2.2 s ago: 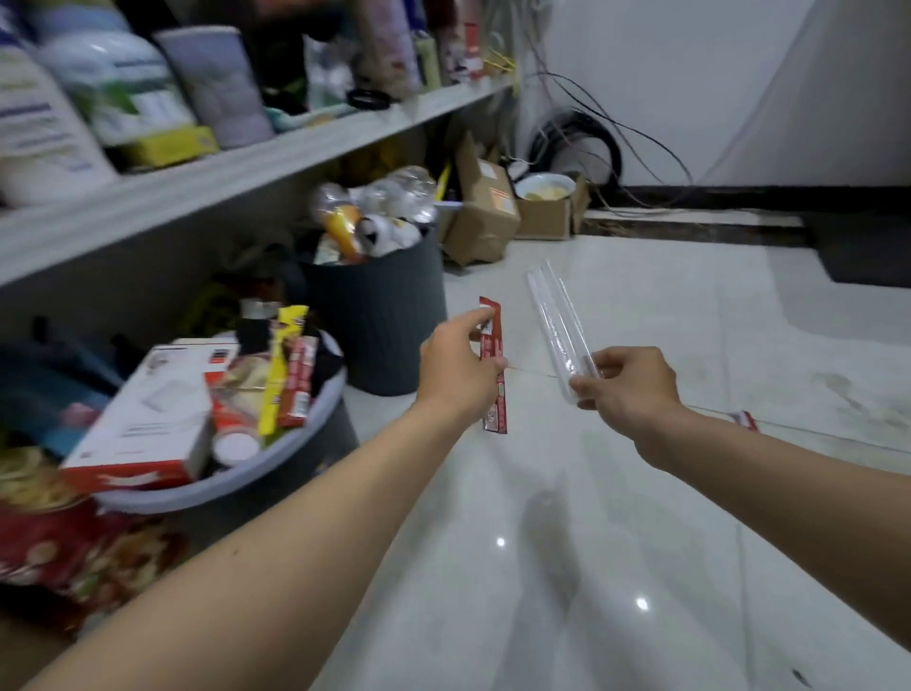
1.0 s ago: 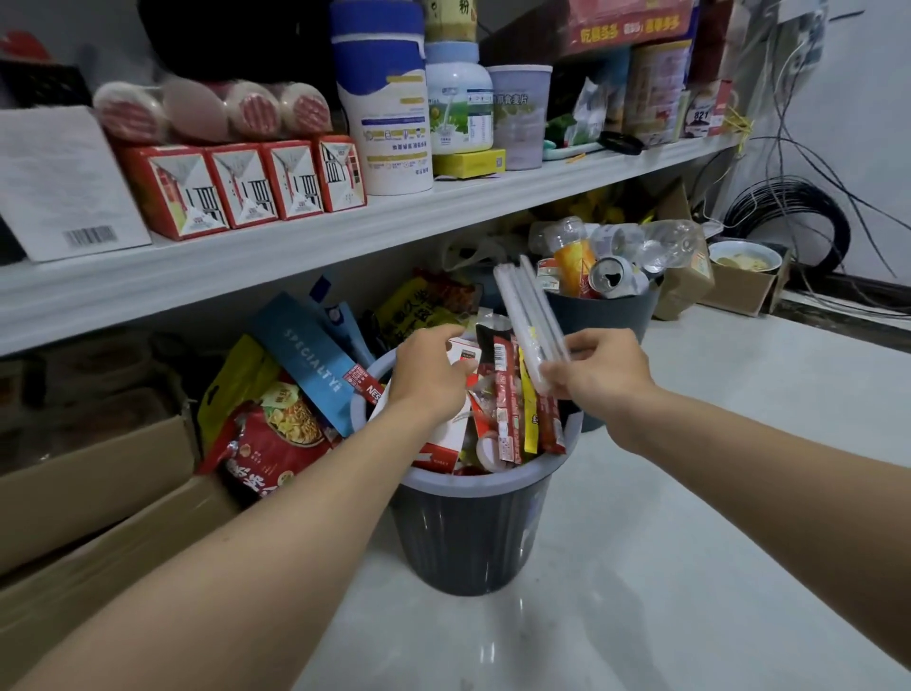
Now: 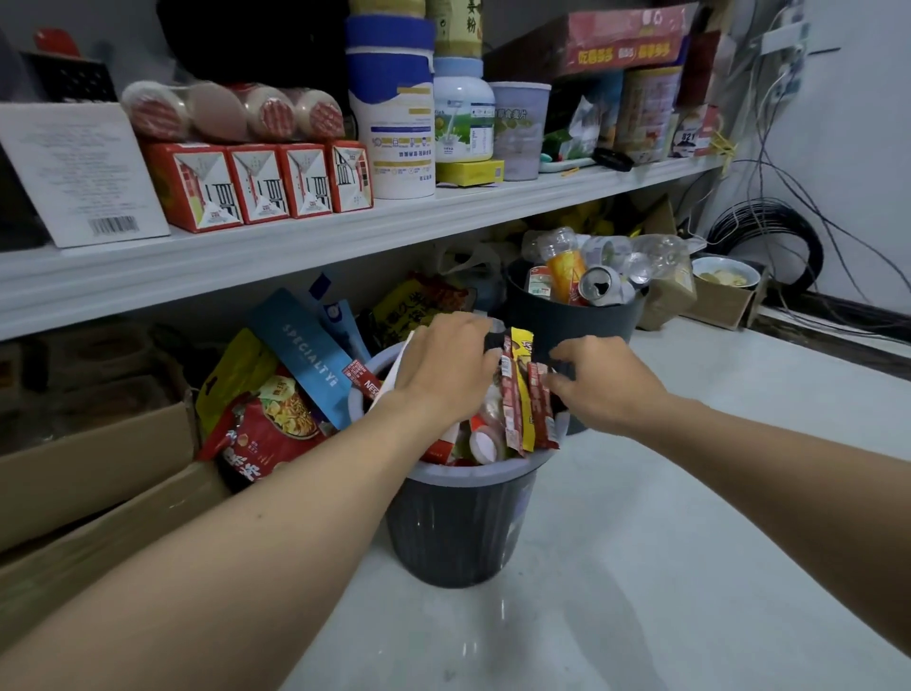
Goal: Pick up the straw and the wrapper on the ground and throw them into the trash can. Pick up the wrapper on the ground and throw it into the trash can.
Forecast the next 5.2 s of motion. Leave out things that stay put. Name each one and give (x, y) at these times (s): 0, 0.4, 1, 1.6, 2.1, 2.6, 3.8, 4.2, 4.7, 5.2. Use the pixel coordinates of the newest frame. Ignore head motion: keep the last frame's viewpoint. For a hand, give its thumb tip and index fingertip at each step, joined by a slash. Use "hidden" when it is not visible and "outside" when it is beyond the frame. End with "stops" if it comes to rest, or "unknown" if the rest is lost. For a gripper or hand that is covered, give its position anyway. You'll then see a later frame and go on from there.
left hand: (498, 338)/(492, 309) (693, 398)/(665, 365) outside outside outside outside outside outside outside outside
right hand: (539, 364)/(548, 359) (742, 415)/(753, 389) outside outside outside outside outside outside outside outside

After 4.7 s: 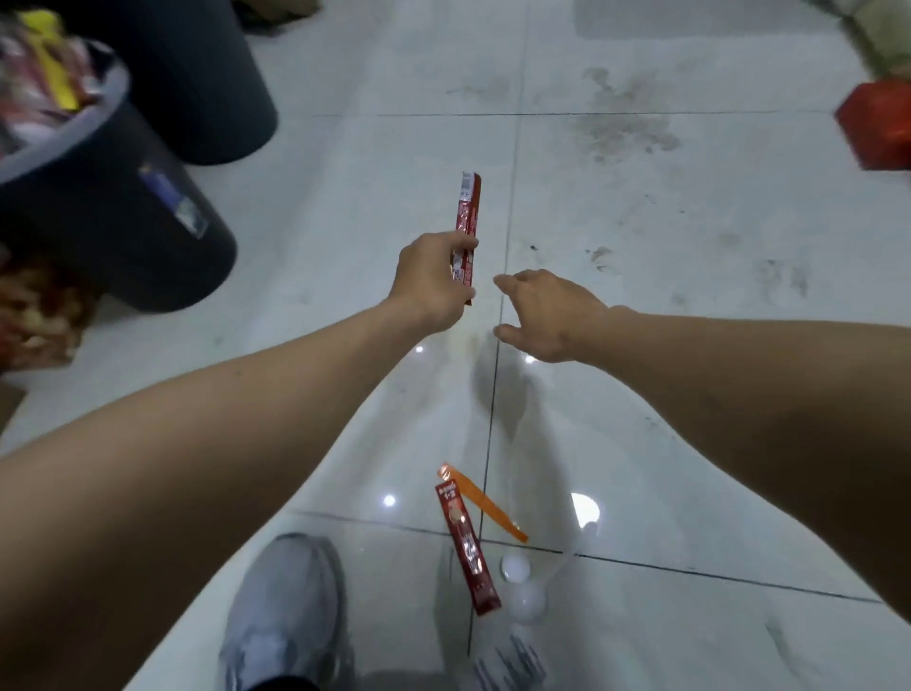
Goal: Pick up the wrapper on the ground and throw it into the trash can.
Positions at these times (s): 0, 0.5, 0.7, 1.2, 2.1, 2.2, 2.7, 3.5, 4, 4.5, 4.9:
red coffee stick wrapper: (465, 235) (416, 314) (405, 345) (393, 402) (373, 374) (367, 357) (284, 197) (41, 57) outside outside outside
orange strip wrapper: (484, 503) (484, 503) (484, 503) (474, 486) (447, 402) (430, 366) (401, 276) (160, 116) (18, 68) outside outside
left hand: (469, 294)/(472, 238) (410, 383)/(417, 325) (400, 414)/(404, 357) (386, 465)/(390, 409) (382, 439)/(370, 376) (384, 415)/(365, 354) (329, 255)/(284, 175) (71, 96)/(3, 24) outside outside outside
right hand: (496, 321)/(503, 281) (471, 416)/(476, 374) (496, 466)/(495, 435) (484, 508)/(501, 495) (446, 409)/(450, 399) (431, 372)/(432, 368) (411, 282)/(411, 277) (149, 119)/(150, 117) outside outside (4, 37)/(39, 26)

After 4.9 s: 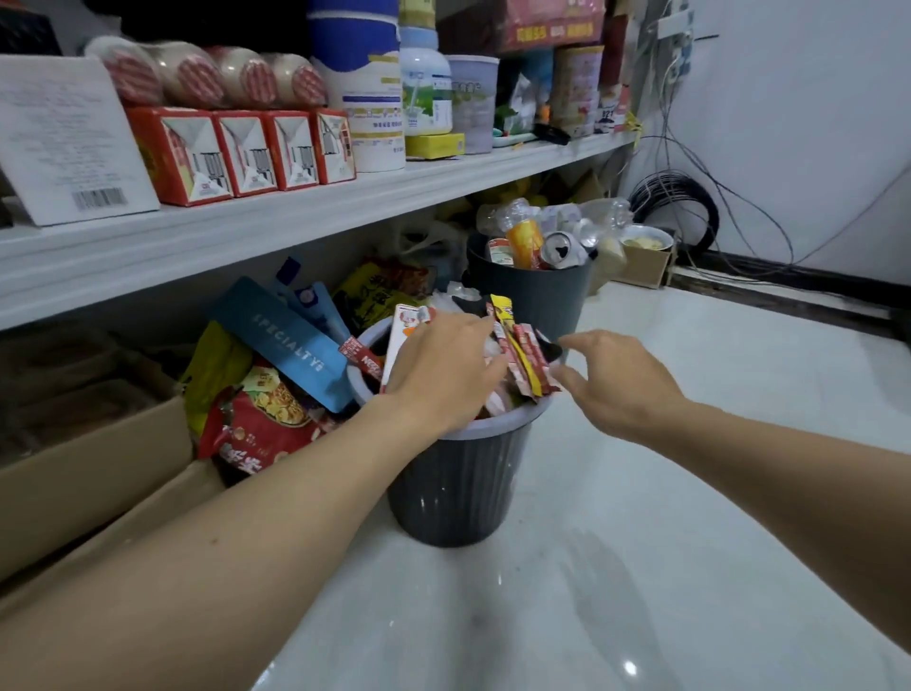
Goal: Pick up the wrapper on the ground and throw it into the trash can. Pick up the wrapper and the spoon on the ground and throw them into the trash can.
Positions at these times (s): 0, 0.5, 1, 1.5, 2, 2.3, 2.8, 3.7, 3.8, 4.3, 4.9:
left hand: (504, 343)/(492, 312) (791, 472)/(754, 412) outside outside unknown
right hand: (550, 357)/(560, 345) (820, 512)/(841, 462) outside outside unknown

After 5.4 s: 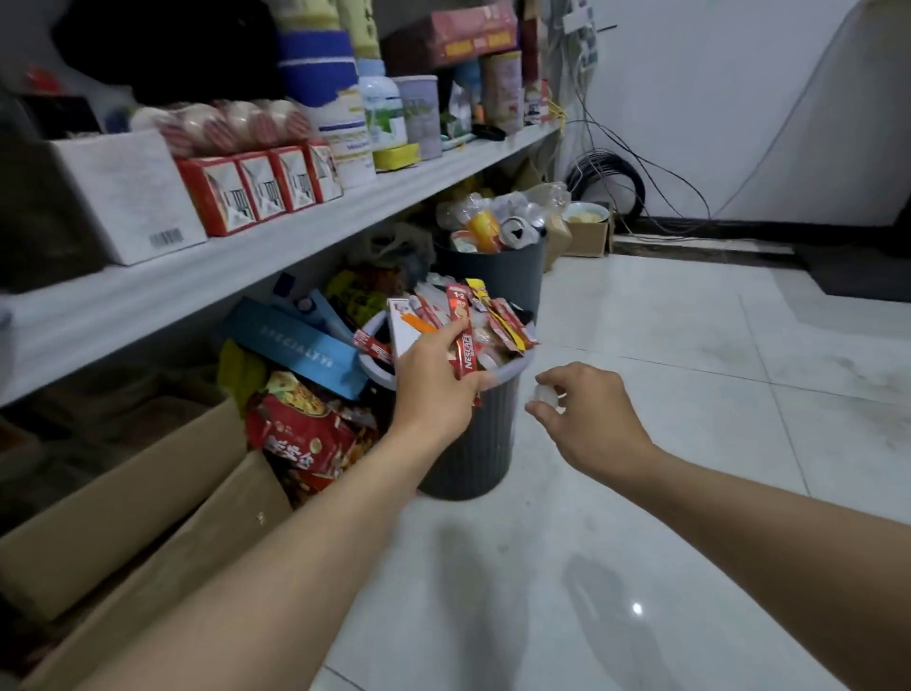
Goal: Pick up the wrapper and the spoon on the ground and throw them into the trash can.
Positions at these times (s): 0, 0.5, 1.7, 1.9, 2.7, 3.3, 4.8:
red Nescafe stick wrapper: (464, 339) (427, 313) stops
small white cap: (545, 396) (478, 327) hidden hidden hidden hidden hidden
left hand: (494, 365)/(464, 311) (446, 316)/(423, 287) (485, 335)/(468, 299) (558, 347)/(540, 307) outside outside outside
right hand: (527, 395)/(534, 369) (466, 324)/(472, 310) (512, 333)/(527, 312) (579, 350)/(597, 319) outside outside outside

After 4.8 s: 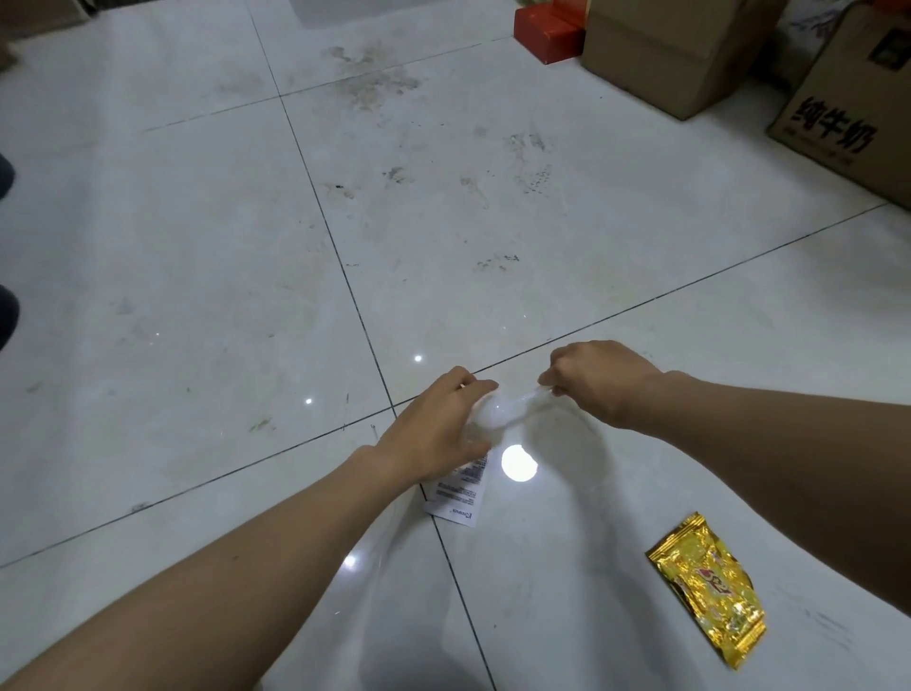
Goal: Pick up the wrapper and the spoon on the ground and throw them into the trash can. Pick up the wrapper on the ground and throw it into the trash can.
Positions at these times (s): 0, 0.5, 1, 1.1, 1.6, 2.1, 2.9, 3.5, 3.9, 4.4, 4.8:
white plastic spoon: (512, 407) (526, 383) (497, 333) (472, 308) (227, 141) outside outside hidden hidden hidden hidden
white printed packet: (458, 487) (462, 483) (428, 411) (398, 382) (146, 212) outside outside outside stops
left hand: (491, 438)/(498, 380) (468, 487)/(479, 422) (430, 407)/(438, 367) (402, 377)/(403, 335) (146, 205)/(116, 149) outside outside outside outside outside (420, 162)/(419, 105)
right hand: (561, 377)/(561, 389) (580, 372)/(590, 384) (562, 342)/(563, 352) (529, 324)/(531, 330) (271, 176)/(276, 182) outside outside outside outside (79, 60)/outside (466, 214)/(501, 144)

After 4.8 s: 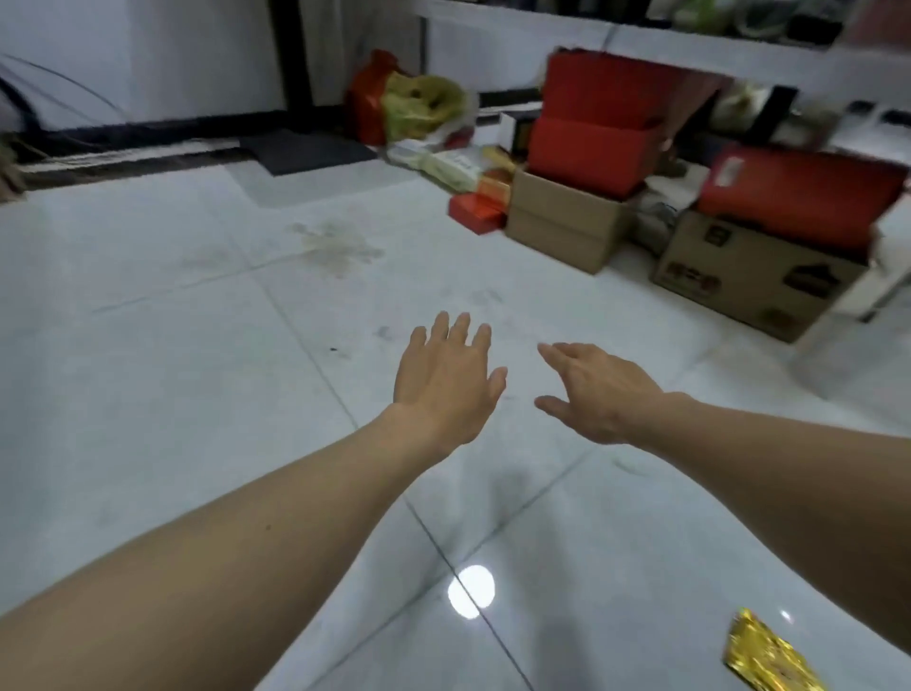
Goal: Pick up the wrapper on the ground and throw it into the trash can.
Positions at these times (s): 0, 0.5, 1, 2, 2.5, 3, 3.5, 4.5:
gold foil wrapper: (772, 657) (772, 657) (772, 657) (723, 554) (509, 373) outside outside outside
left hand: (504, 360)/(485, 314) (668, 494)/(636, 443) (778, 605)/(736, 537) (718, 560)/(718, 515) (508, 373)/(505, 327) outside outside outside
right hand: (533, 390)/(541, 333) (702, 505)/(690, 443) (781, 556)/(762, 495) (781, 536)/(766, 477) (582, 389)/(581, 316) (99, 327)/(90, 220) outside outside

